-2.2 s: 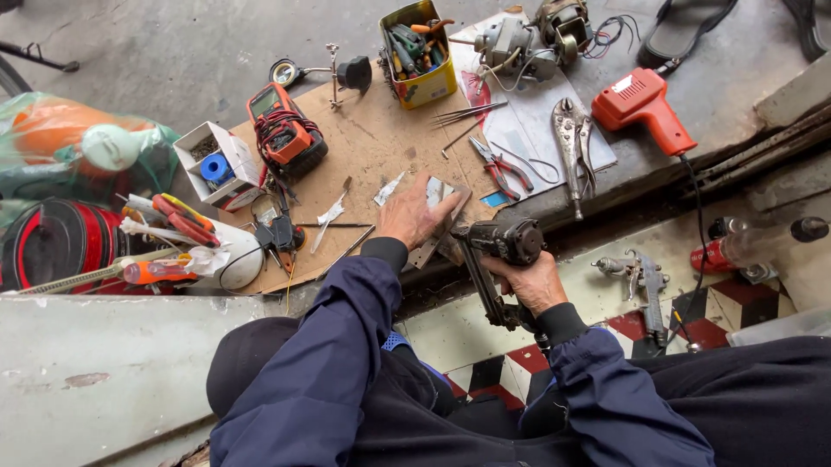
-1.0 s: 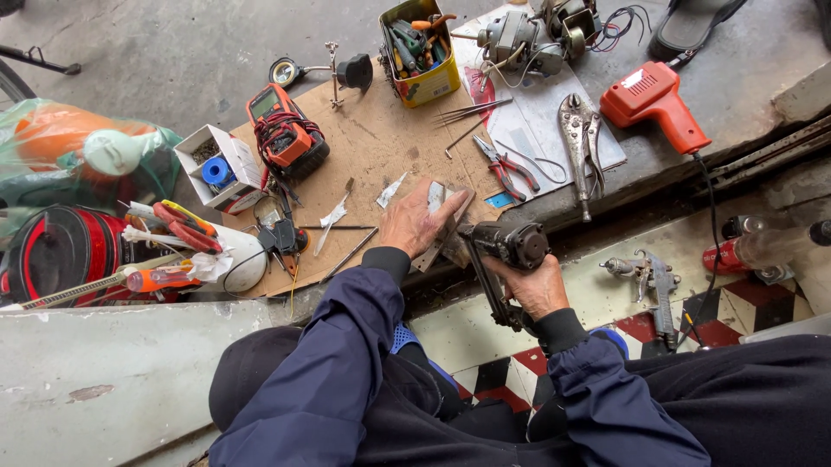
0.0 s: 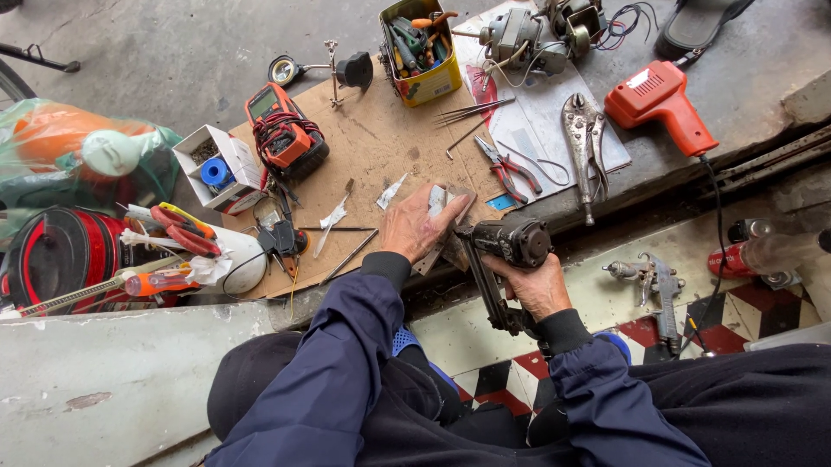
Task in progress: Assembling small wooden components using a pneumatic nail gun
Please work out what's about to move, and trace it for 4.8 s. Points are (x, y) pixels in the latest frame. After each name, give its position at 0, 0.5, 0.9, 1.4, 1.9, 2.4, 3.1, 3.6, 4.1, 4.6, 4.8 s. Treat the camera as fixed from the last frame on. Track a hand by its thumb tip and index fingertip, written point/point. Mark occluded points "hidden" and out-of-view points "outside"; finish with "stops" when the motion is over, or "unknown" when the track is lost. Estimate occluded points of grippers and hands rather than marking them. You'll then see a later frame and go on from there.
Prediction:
black pneumatic nail gun: (505, 254) (510, 267) (497, 275) (497, 269) (498, 268) (546, 260) (744, 46) (571, 69) (555, 79) (590, 70) (587, 69)
wooden block and board assembly: (445, 223) (447, 225) (445, 228) (445, 223) (443, 223) (445, 231) (429, 228) (419, 217) (429, 214) (422, 199) (404, 199)
left hand: (468, 196)/(445, 192) (464, 198)/(443, 193) (465, 198)/(444, 193) (466, 197)/(445, 193) (464, 196)/(444, 195) (464, 202)/(440, 197) (417, 227)/(422, 211) (388, 191)/(371, 168) (410, 213)/(391, 223) (362, 208)/(366, 217) (341, 201)/(357, 215)
right hand: (482, 260)/(498, 277) (483, 277)/(503, 301) (471, 285)/(489, 301) (469, 276)/(489, 299) (473, 278)/(489, 294) (509, 266)/(526, 288) (640, 60)/(685, 85) (519, 106)/(539, 103) (513, 102)/(537, 112) (540, 84)/(569, 114) (538, 85)/(566, 111)

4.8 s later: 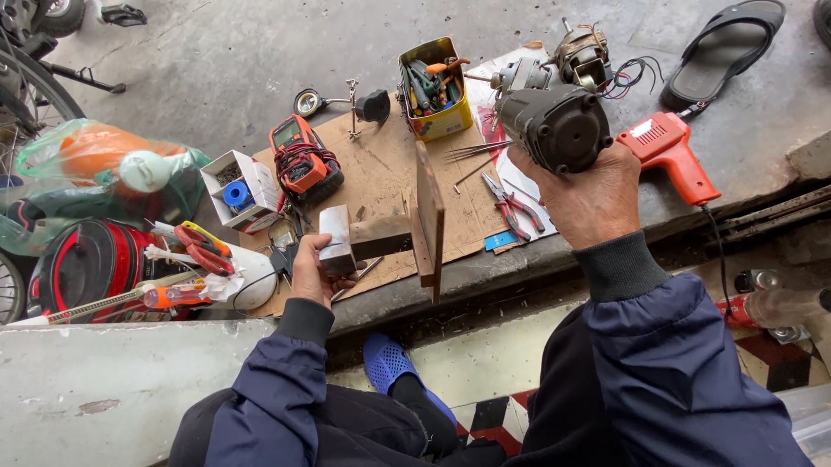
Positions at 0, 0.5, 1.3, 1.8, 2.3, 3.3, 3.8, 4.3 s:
wooden block and board assembly: (392, 233) (384, 235) (386, 233) (394, 233) (403, 234) (407, 250) (413, 255) (411, 233)
left hand: (331, 232)/(348, 246) (325, 234)/(345, 248) (322, 238)/(348, 250) (324, 240)/(348, 246) (339, 239)/(351, 245) (370, 263)/(377, 207) (388, 259)/(391, 232) (415, 222)/(380, 215)
right hand: (511, 141)/(536, 166) (496, 140)/(523, 164) (503, 145)/(526, 156) (503, 153)/(524, 141) (504, 155)/(523, 139) (503, 155)/(520, 158) (513, 154)/(534, 164) (510, 155)/(531, 160)

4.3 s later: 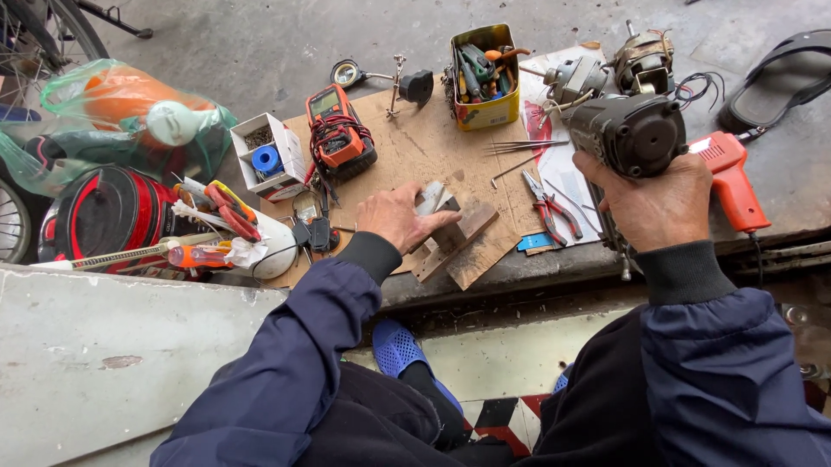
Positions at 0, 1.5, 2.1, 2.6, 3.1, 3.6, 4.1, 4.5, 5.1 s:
black pneumatic nail gun: (627, 140) (621, 142) (613, 146) (608, 147) (603, 148) (663, 139) (580, 178) (585, 185) (628, 138)
wooden block and board assembly: (451, 227) (467, 217) (456, 217) (450, 217) (455, 200) (447, 195) stops
blue air hose: hidden hidden hidden hidden hidden (525, 337) (478, 373) (475, 373) (545, 375)
left hand: (458, 217)/(419, 204) (447, 243)/(455, 207) (446, 282)/(449, 248) (449, 290)/(447, 253) (443, 243)/(446, 209) (472, 210)/(472, 170) (441, 271)/(427, 210) (473, 284)/(443, 250) (566, 258)/(581, 260)
right hand: (578, 161)/(598, 169) (572, 162)/(592, 169) (569, 167)/(588, 166) (567, 166)/(587, 186) (566, 163)/(581, 173) (668, 94)/(653, 100) (593, 140)/(574, 149) (597, 147)/(575, 153) (644, 91)/(636, 101)

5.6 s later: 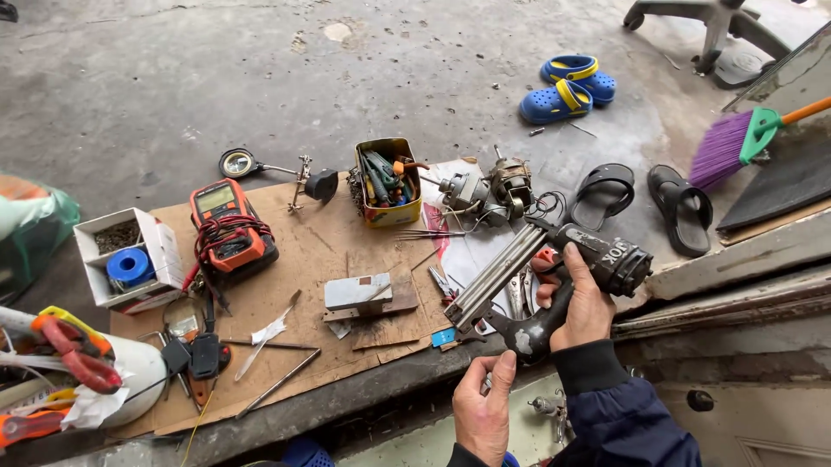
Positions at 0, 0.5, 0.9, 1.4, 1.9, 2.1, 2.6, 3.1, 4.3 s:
black pneumatic nail gun: (548, 279) (550, 293) (564, 287) (518, 309) (498, 346) (488, 351) (418, 417) (419, 417) (428, 442)
blue air hose: (510, 459) outside outside outside stops
left hand: (509, 356)/(512, 372) (515, 388)/(511, 396) (393, 396)/(399, 399) (466, 432)/(404, 362) (442, 439)/(395, 386) (436, 450)/(390, 397) outside/(320, 446) outside/(338, 456) (381, 442)/(354, 421)
right hand: (567, 244)/(558, 250) (569, 248)/(558, 258) (588, 248)/(576, 252) (538, 264)/(519, 263) (521, 296)/(498, 289) (515, 309)/(488, 305) (448, 376)/(424, 381) (439, 392)/(417, 383) outside/(403, 437)

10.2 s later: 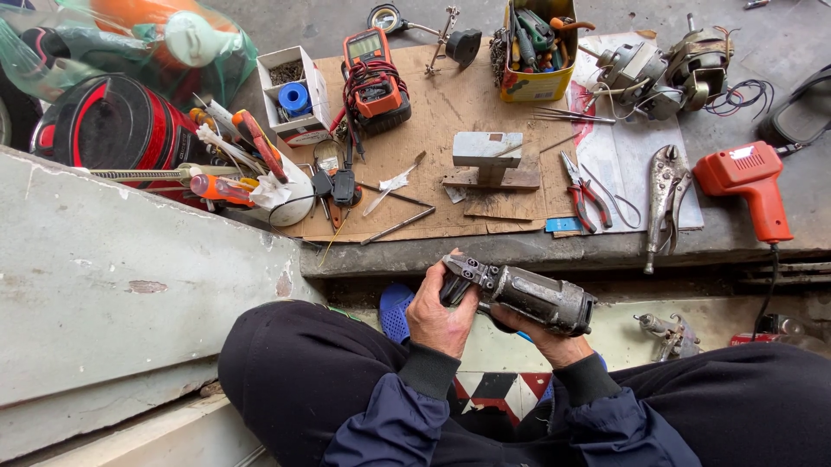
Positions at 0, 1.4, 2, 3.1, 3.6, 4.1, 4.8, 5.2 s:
black pneumatic nail gun: (521, 293) (543, 259) (758, 63) (670, 98) (665, 150) (613, 168) (624, 155) (626, 142)
left hand: (478, 284)/(456, 254) (483, 233)/(459, 211) outside (590, 82)/(595, 123) (607, 149)/(616, 160) (554, 73)/(592, 152) (568, 94)/(605, 138) (562, 149)/(566, 159)
right hand: (489, 314)/(497, 290) (550, 271)/(563, 255) (782, 10)/(782, 45) (701, 88)/(698, 108) (671, 136)/(672, 153) (645, 143)/(627, 167) (644, 146)/(625, 158) (665, 129)/(655, 142)

